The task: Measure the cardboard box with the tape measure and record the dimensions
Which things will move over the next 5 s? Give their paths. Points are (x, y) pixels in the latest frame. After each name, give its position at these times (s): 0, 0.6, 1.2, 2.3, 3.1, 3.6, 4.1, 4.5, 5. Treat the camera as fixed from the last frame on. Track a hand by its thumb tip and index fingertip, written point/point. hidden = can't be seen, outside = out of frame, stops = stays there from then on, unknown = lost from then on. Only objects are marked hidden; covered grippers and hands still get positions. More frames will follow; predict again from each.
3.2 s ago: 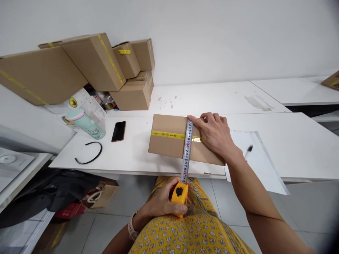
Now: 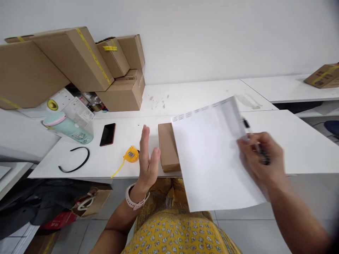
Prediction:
white sheet of paper: (217, 157) (200, 150) (200, 153) (199, 157) stops
black and clear pen: (255, 140) (233, 122) (206, 117) (207, 112) (206, 112) (207, 111) stops
left hand: (156, 148)/(147, 129) (196, 170)/(199, 145) (191, 176)/(198, 149) (198, 154)/(195, 135) stops
right hand: (242, 141)/(254, 145) (238, 113)/(220, 111) (188, 118)/(191, 119) (189, 122)/(194, 124) (189, 123)/(193, 124) (190, 122)/(194, 124) stops

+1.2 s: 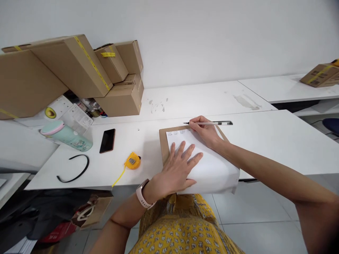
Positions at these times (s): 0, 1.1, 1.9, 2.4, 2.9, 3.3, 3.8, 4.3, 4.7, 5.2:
black and clear pen: (209, 123) (210, 118) stops
left hand: (195, 182)/(201, 154) (202, 160)/(197, 140) stops

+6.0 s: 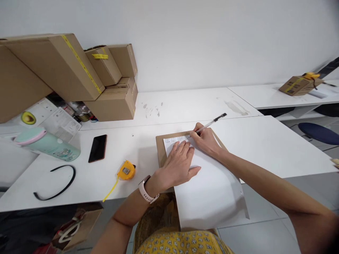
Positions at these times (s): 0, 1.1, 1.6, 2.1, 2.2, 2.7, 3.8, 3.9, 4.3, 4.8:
yellow tape measure: (127, 171) (127, 171) (127, 171) (130, 170) (130, 169) (168, 207) (145, 158) (144, 158) (144, 158) (198, 231)
white sheet of paper: (206, 176) (206, 180) (226, 176) (245, 173) stops
black and clear pen: (209, 124) (270, 168) (270, 176) (270, 183) (256, 171) (262, 196) stops
left hand: (200, 167)/(194, 150) (199, 167)/(193, 150) (152, 157)/(150, 146) (135, 174)/(128, 164) (136, 171)/(128, 163) (162, 219)/(168, 188) (145, 153)/(147, 153) (144, 153)/(147, 153) (144, 154)/(147, 154) outside/(208, 208)
right hand: (193, 133)/(197, 135) (253, 141)/(246, 146) unknown

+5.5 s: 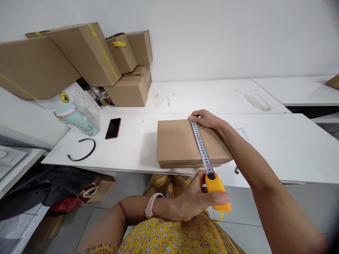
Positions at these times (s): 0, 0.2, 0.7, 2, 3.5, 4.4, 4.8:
yellow tape measure: (217, 190) (216, 190) (205, 190) (154, 191) (182, 188) (172, 190) (173, 191)
cardboard box with yellow tape: (192, 143) (192, 143) (192, 143) (192, 143) (188, 135) (189, 136) (179, 135)
left hand: (235, 202)/(216, 181) (234, 201)/(215, 180) (221, 198)/(206, 180) (151, 211)/(163, 181) (189, 209)/(189, 182) (177, 219)/(182, 179) (177, 216)/(180, 180)
right hand: (187, 118)/(194, 123) (202, 120)/(197, 125) (187, 119)/(195, 123) (232, 154)/(227, 149) (209, 121)/(201, 111) (195, 125)/(197, 111) (201, 151)/(197, 139)

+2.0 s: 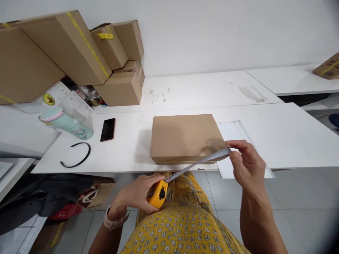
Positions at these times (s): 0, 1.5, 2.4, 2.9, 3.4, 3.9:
yellow tape measure: (159, 194) (186, 189) (177, 192) (178, 191) (182, 189) (127, 154)
cardboard box with yellow tape: (188, 138) (189, 132) (189, 134) (200, 131) stops
black and clear pen: (246, 158) (246, 158) (246, 158) (246, 158) (246, 158) (241, 152)
left hand: (157, 215)/(166, 182) (196, 210)/(194, 181) (186, 221)/(186, 179) (184, 217)/(184, 179) (185, 209)/(177, 161) (138, 157)/(118, 142)
right hand: (236, 149)/(230, 144) (210, 116)/(201, 106) (195, 122)/(197, 107) (203, 148)/(199, 135) (209, 170)/(204, 160) (239, 144)/(243, 146)

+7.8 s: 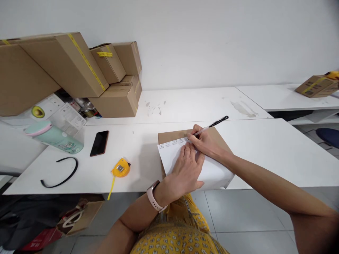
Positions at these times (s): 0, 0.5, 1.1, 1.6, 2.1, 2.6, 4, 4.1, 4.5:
left hand: (201, 182)/(201, 150) (201, 182)/(203, 150) (203, 182)/(201, 150) (202, 183)/(201, 150) (210, 183)/(202, 153) stops

